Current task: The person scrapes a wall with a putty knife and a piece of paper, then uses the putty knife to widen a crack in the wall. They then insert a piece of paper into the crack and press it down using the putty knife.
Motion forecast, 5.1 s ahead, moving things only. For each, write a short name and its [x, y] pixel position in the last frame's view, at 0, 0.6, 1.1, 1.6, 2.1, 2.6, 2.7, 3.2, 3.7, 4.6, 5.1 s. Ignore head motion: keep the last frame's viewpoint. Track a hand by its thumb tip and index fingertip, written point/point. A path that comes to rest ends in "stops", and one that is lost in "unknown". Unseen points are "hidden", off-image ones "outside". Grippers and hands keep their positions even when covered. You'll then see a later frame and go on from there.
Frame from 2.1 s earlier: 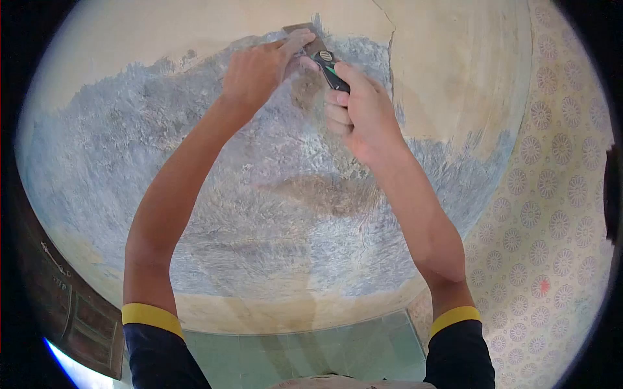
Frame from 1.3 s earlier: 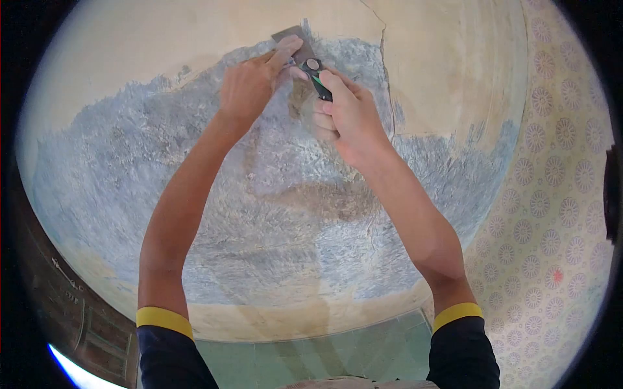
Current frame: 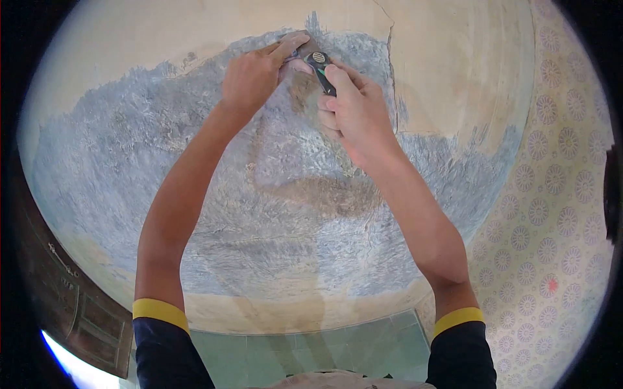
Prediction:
putty knife with black and green handle: [313, 56] [333, 99] [340, 272] [345, 337] [336, 342] [337, 343] [337, 343] [346, 318] [391, 289] [435, 166] [421, 128]
folded piece of sandpaper: [297, 65] [319, 114] [323, 270] [326, 348] [323, 361] [300, 347] [282, 330] [234, 176] [307, 2] [400, 182] [423, 148]
left hand: [292, 62]/[304, 36] [322, 112]/[322, 75] [333, 273]/[331, 256] [318, 331]/[326, 339] [317, 346]/[326, 349] [289, 338]/[296, 337] [270, 319]/[277, 319] [249, 173]/[242, 173] [307, 14]/outside [394, 187]/[398, 166] [407, 155]/[429, 125]
right hand: [330, 69]/[311, 66] [352, 120]/[338, 110] [346, 280]/[342, 292] [334, 353]/[342, 359] [324, 360]/[330, 364] [329, 353]/[332, 361] [327, 352]/[331, 360] [337, 329]/[341, 338] [385, 297]/[385, 303] [439, 185]/[439, 162] [429, 153]/[428, 128]

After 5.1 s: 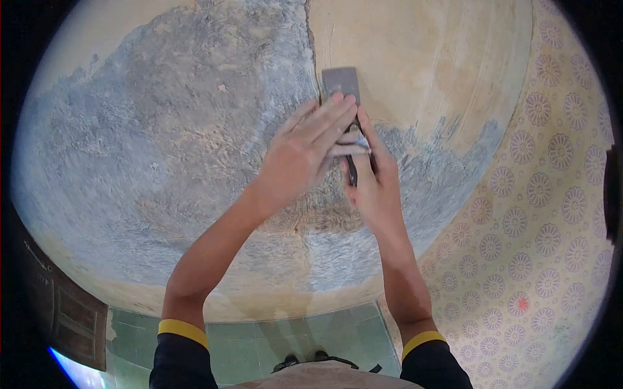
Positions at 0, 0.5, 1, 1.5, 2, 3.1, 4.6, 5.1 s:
putty knife with black and green handle: [349, 117] [348, 103] [346, 105] [351, 114] [352, 115] [362, 123] [369, 151] [368, 149]
folded piece of sandpaper: [349, 145] [345, 128] [340, 126] [339, 144] [339, 148] [344, 158] [355, 185] [355, 183]
left hand: [327, 153]/[358, 111] [326, 132]/[350, 97] [333, 121]/[351, 89] [334, 127]/[352, 97] [336, 128]/[354, 99] [343, 132]/[360, 109] [355, 158]/[368, 136] [354, 155]/[367, 135]
right hand: [356, 153]/[361, 116] [360, 138]/[357, 98] [360, 138]/[340, 100] [360, 145]/[331, 125] [361, 142]/[331, 130] [372, 149]/[346, 145] [374, 179]/[360, 183] [374, 175]/[361, 182]

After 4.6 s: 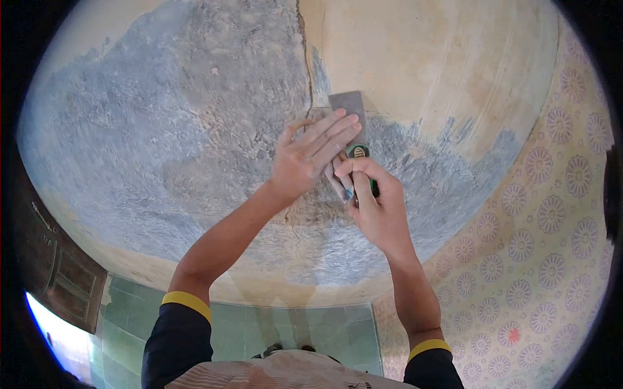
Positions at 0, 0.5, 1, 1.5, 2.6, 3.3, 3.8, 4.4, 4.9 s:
putty knife with black and green handle: [355, 143] [355, 140] [352, 137] [343, 99] [346, 99] [344, 98] [352, 116] [361, 125] [358, 140]
folded piece of sandpaper: [339, 178] [338, 176] [337, 175] [325, 142] [330, 141] [328, 137] [332, 152] [343, 166] [342, 179]
left hand: [342, 150]/[357, 126] [341, 146]/[355, 125] [340, 148]/[352, 125] [326, 111]/[346, 84] [326, 107]/[345, 83] [326, 103]/[344, 78] [338, 116]/[354, 94] [344, 132]/[359, 108] [341, 147]/[356, 122]
right hand: [356, 173]/[340, 176] [356, 169]/[342, 174] [354, 168]/[340, 176] [345, 130]/[329, 138] [350, 125]/[334, 134] [344, 128]/[330, 139] [351, 145]/[339, 156] [363, 155]/[352, 169] [360, 168]/[350, 166]

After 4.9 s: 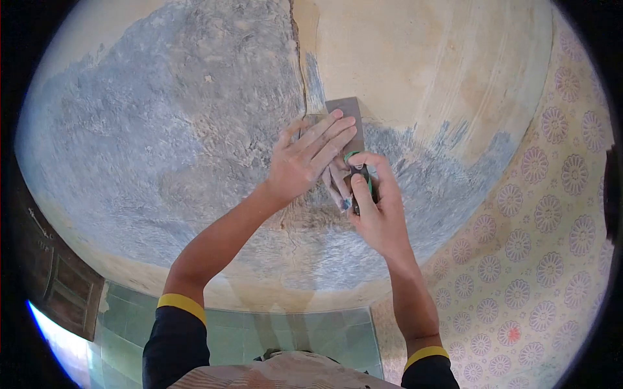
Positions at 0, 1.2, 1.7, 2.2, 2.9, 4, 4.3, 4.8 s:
putty knife with black and green handle: [352, 147] [346, 149] [333, 96] [328, 107] [326, 116] [320, 277] [334, 317] [339, 315]
folded piece of sandpaper: [338, 186] [326, 190] [318, 138] [317, 146] [319, 146] [314, 271] [305, 315] [320, 336]
left hand: [336, 154]/[351, 129] [330, 170]/[348, 134] [324, 129]/[333, 82] [316, 134]/[330, 93] [319, 134]/[329, 98] [310, 277]/[313, 266] [310, 318]/[307, 315] [316, 334]/[321, 338]
right hand: [356, 176]/[345, 174] [340, 178]/[354, 143] [325, 138]/[348, 95] [323, 143]/[344, 97] [318, 148]/[342, 107] [317, 284]/[317, 277] [324, 326]/[326, 332] [328, 334]/[332, 333]

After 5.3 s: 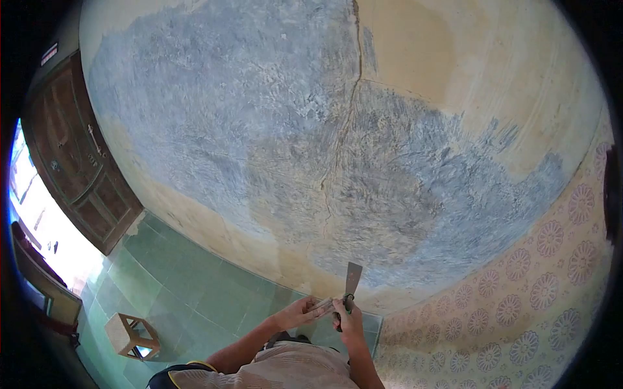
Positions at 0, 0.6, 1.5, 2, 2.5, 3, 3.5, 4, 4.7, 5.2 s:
putty knife with black and green handle: [349, 294] [361, 295] [363, 292] [363, 294] [366, 306] [381, 323] [380, 321] [311, 300] [272, 281] [244, 294]
folded piece of sandpaper: [324, 307] [338, 87] [357, 15] [365, 23] [396, 17] [333, 123] [292, 212] [295, 312] [244, 303] [229, 299]
left hand: [322, 308]/[320, 312] [348, 93]/[332, 93] [365, 21]/[317, 7] [377, 29]/[329, 8] [410, 19]/outside [341, 121]/[308, 112] [296, 208]/[287, 217] [295, 312]/[291, 317] [236, 303]/[240, 298] [218, 299]/[216, 292]
right hand: [335, 301]/[336, 306] [349, 301]/[345, 310] [353, 297]/[348, 305] [352, 299]/[348, 305] [358, 310]/[352, 317] [371, 327]/[365, 332] [368, 325]/[365, 332] [295, 319]/[305, 320] [255, 293]/[259, 296] [231, 304]/[230, 309]

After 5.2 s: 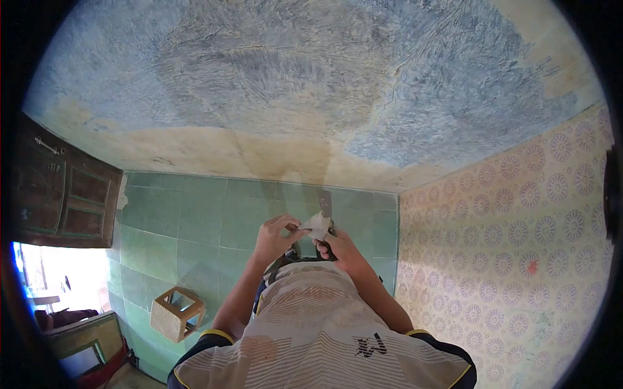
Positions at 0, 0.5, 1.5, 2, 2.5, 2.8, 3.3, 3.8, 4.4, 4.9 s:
putty knife with black and green handle: [327, 212] [298, 199] [303, 96] [294, 87] [301, 84] [298, 83] [301, 81] [303, 81] [296, 87] [309, 87]
folded piece of sandpaper: [315, 226] [268, 197] [290, 105] hidden hidden hidden hidden hidden hidden hidden
left hand: [306, 232]/[298, 225] [270, 208]/[262, 202] [294, 87]/[305, 99] [295, 79]/[302, 101] [297, 74]/[305, 98] [293, 73]/[303, 96] [299, 71]/[304, 96] [300, 73]/[302, 96] [298, 77]/[300, 100] [310, 78]/[309, 101]
right hand: [318, 230]/[316, 236] [291, 208]/[291, 215] [297, 113]/[312, 96] [282, 97]/[302, 86] [289, 91]/[310, 81] [284, 93]/[304, 82] [287, 91]/[309, 81] [288, 92]/[308, 82] [285, 96]/[303, 86] [295, 95]/[316, 88]

